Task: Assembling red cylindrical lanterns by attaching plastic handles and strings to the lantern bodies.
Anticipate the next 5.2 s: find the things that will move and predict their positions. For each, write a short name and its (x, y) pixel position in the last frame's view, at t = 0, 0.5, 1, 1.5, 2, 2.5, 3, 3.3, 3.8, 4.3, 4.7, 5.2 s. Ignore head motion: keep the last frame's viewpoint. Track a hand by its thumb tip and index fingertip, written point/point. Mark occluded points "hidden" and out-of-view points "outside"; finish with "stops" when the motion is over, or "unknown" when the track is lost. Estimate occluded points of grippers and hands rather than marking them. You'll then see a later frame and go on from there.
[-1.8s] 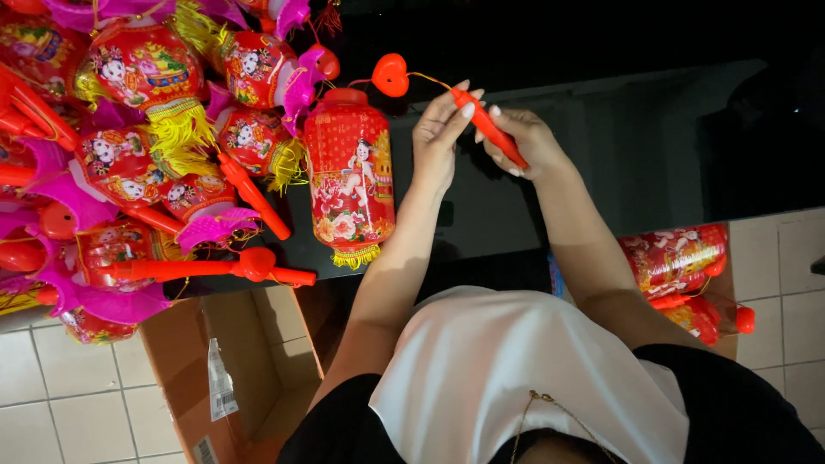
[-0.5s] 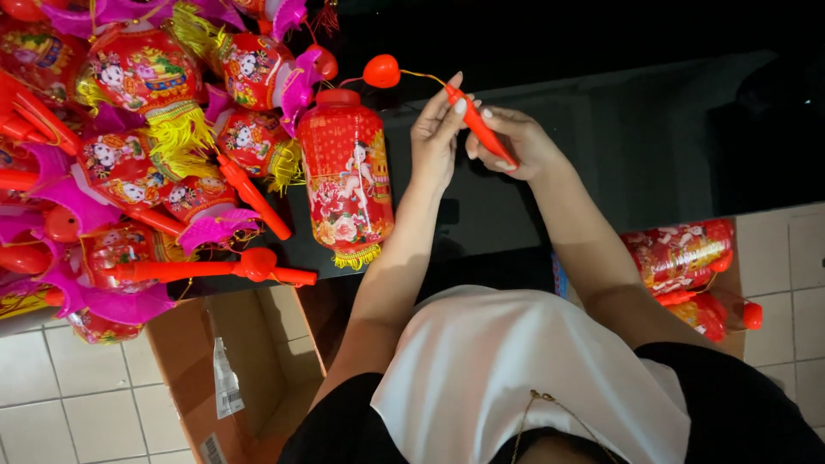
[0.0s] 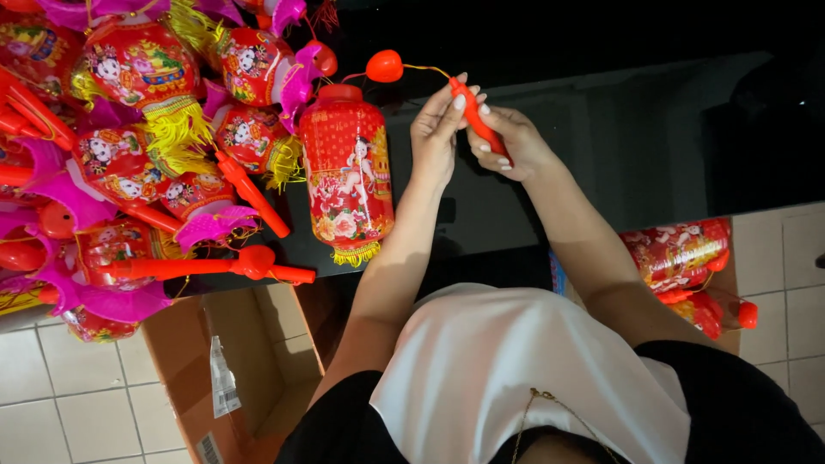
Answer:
red cylindrical lantern with yellow tassel: (347, 171) (347, 171) (359, 168) (419, 146) (410, 131) (423, 137) (441, 154) (443, 167) (436, 175) (439, 142) (461, 126) (478, 109)
red plastic lantern handle: (480, 122) (478, 124) (491, 106) (519, 111) (508, 137) (492, 140) (512, 131) (509, 152) (513, 172) (519, 129) hidden hidden
left hand: (461, 104)/(463, 81) (460, 105)/(463, 84) (460, 106)/(465, 82) (477, 183)/(415, 102) (394, 144)/(384, 110) (399, 155)/(403, 116) (434, 215)/(404, 122) (441, 206)/(414, 136) (398, 189)/(427, 242) (449, 208)/(405, 102) (421, 130)/(432, 125) (468, 193)/(455, 150)
right hand: (482, 108)/(468, 129) (481, 112)/(463, 135) (495, 96)/(476, 119) (525, 91)/(502, 110) (510, 125)/(488, 134) (496, 129)/(480, 134) (497, 163)/(486, 141) (509, 149)/(527, 122) (542, 225)/(510, 208) (507, 148)/(498, 132) (514, 111)/(454, 116) (517, 124)/(492, 90)

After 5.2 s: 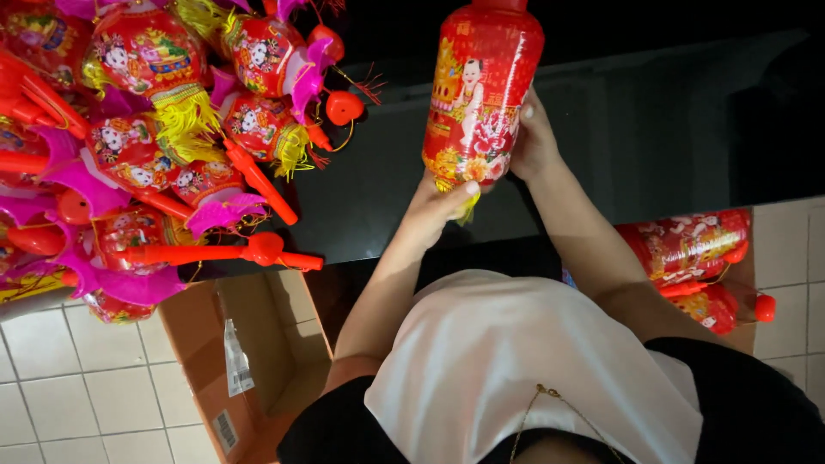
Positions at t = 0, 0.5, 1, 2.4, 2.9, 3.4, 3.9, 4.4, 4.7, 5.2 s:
red cylindrical lantern with yellow tassel: (481, 97) (477, 104) (466, 111) (436, 117) (458, 146) (451, 175) (466, 87) (459, 106) (457, 85) (447, 102)
red plastic lantern handle: hidden hidden hidden (498, 106) (511, 137) (529, 179) (517, 123) (508, 79) (506, 77) (499, 97)
left hand: (470, 183)/(458, 139) (489, 211)/(481, 196) (413, 173)/(408, 120) (406, 141)/(431, 109) (455, 200)/(414, 108) (447, 214)/(405, 163) (408, 106)/(425, 86) (435, 145)/(442, 104) (418, 135)/(427, 94) (410, 139)/(429, 113)
right hand: (519, 112)/(495, 77) (520, 118)/(487, 88) (516, 126)/(474, 98) (512, 97)/(489, 129) (518, 146)/(521, 154) (531, 183)/(518, 152) (511, 69)/(461, 67) (508, 107)/(482, 68) (514, 111)/(475, 68) (498, 124)/(481, 70)

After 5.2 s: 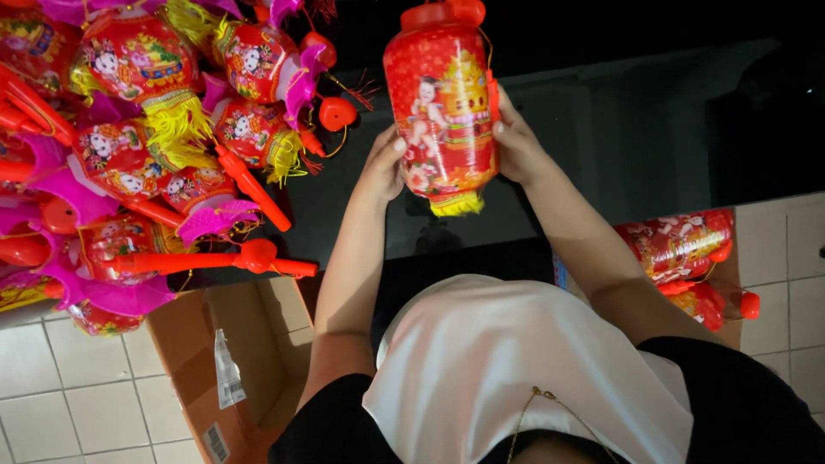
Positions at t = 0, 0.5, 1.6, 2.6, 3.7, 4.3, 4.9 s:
red cylindrical lantern with yellow tassel: (442, 108) (453, 94) (441, 98) (373, 111) (360, 98) stops
red plastic lantern handle: (494, 103) (503, 105) hidden (489, 115) (469, 89) (470, 96) (482, 95)
left hand: (407, 144)/(425, 118) (409, 130)/(418, 95) (403, 112)/(424, 92) (396, 146)/(330, 117) (444, 84)/(444, 56) (440, 80)/(440, 51) (447, 85)/(448, 63)
right hand: (494, 129)/(476, 77) (496, 126)/(480, 76) (503, 98)/(455, 105) (496, 93)/(484, 68) (495, 100)/(479, 97) (503, 99)/(522, 133) (512, 104)/(517, 117)

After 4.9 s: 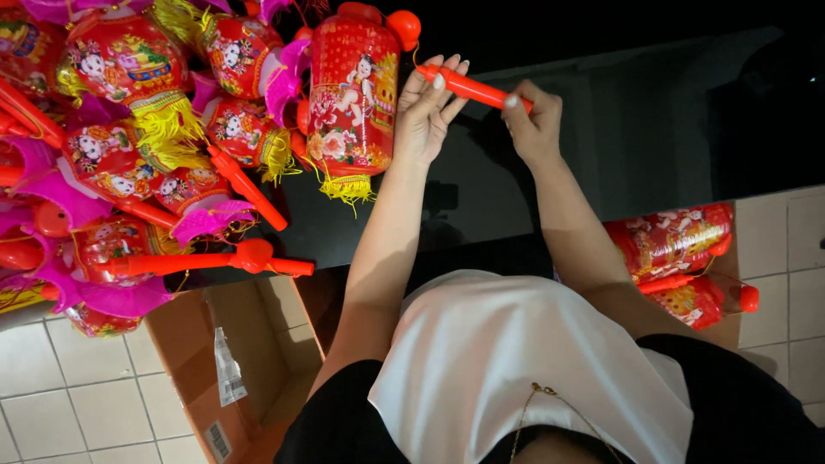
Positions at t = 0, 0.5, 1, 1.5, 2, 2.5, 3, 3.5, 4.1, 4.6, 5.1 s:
red plastic lantern handle: (476, 90) (475, 87) (471, 82) (471, 85) (473, 82) (471, 81) (467, 98) (435, 137) (492, 24) (448, 94) (459, 68)
left hand: (440, 81)/(441, 58) (437, 78)/(438, 56) (431, 73)/(431, 53) (431, 75)/(432, 54) (431, 74)/(430, 53) (431, 74)/(430, 52) (418, 65)/(425, 58) (410, 62)/(429, 56) (428, 62)/(447, 62) (422, 66)/(443, 54) (416, 62)/(440, 45)
right hand: (506, 99)/(511, 112) (495, 100)/(510, 103) (496, 97)/(506, 84) (491, 99)/(507, 88) (496, 97)/(506, 89) (498, 95)/(505, 98) (481, 112)/(494, 99) (431, 143)/(427, 125) outside (438, 110)/(434, 73) (450, 78)/(444, 51)

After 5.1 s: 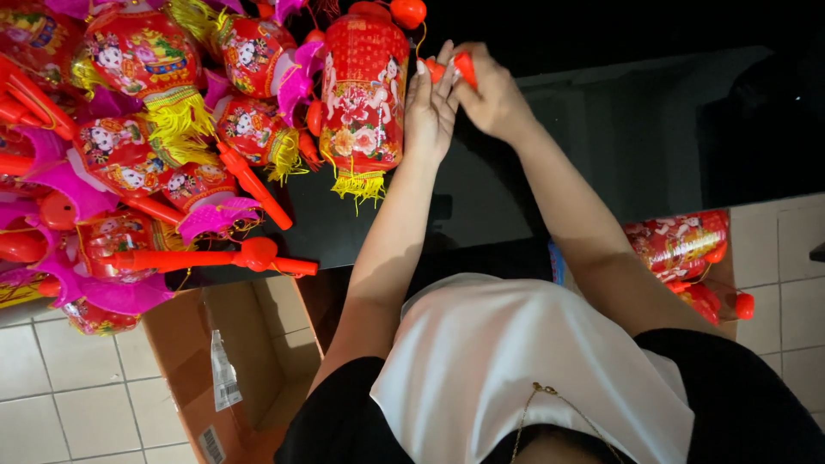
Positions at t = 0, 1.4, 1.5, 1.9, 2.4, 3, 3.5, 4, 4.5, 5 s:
red plastic lantern handle: (465, 71) (492, 115) (492, 116) (476, 111) (479, 112) (484, 104) stops
left hand: (423, 65)/(446, 49) (450, 76)/(452, 64) (451, 80)/(452, 68) (443, 76)/(446, 67) (448, 78)/(447, 61) stops
right hand: (456, 80)/(451, 55) (488, 126)/(496, 116) (486, 128)/(497, 117) (486, 126)/(494, 127) (481, 128)/(497, 118) (487, 121)/(503, 104) (493, 115)/(500, 111) (485, 116)/(506, 109) (487, 113)/(502, 107) (491, 112)/(499, 117)

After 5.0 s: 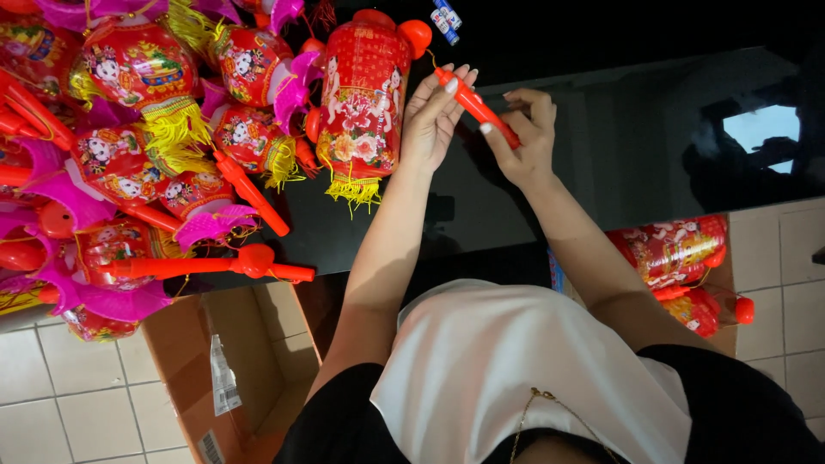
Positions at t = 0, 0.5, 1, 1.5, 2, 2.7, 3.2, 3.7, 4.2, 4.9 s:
red cylindrical lantern with yellow tassel: (363, 98) (363, 98) (363, 98) (363, 98) (363, 98) (363, 98) (363, 98) (363, 98) (363, 98) (509, 178)
red plastic lantern handle: (481, 111) (481, 108) (483, 109) (481, 109) (473, 108) (480, 110) (473, 108) (490, 125) (500, 110) hidden
left hand: (451, 87)/(451, 68) (453, 87)/(450, 69) (453, 86)/(450, 69) (454, 88)/(452, 69) (455, 88)/(455, 69) (457, 91)/(455, 71) (462, 96)/(461, 77) (473, 110)/(472, 88) (489, 143)/(479, 114) (545, 184)/(514, 130)
right hand: (488, 121)/(496, 126) (489, 119)/(498, 112) (483, 122)/(497, 107) (476, 128)/(491, 108) (484, 122)/(489, 125) (470, 131)/(493, 118) (488, 123)/(484, 144) (502, 123)/(500, 161) (500, 122)/(487, 100) (581, 173)/(579, 158)

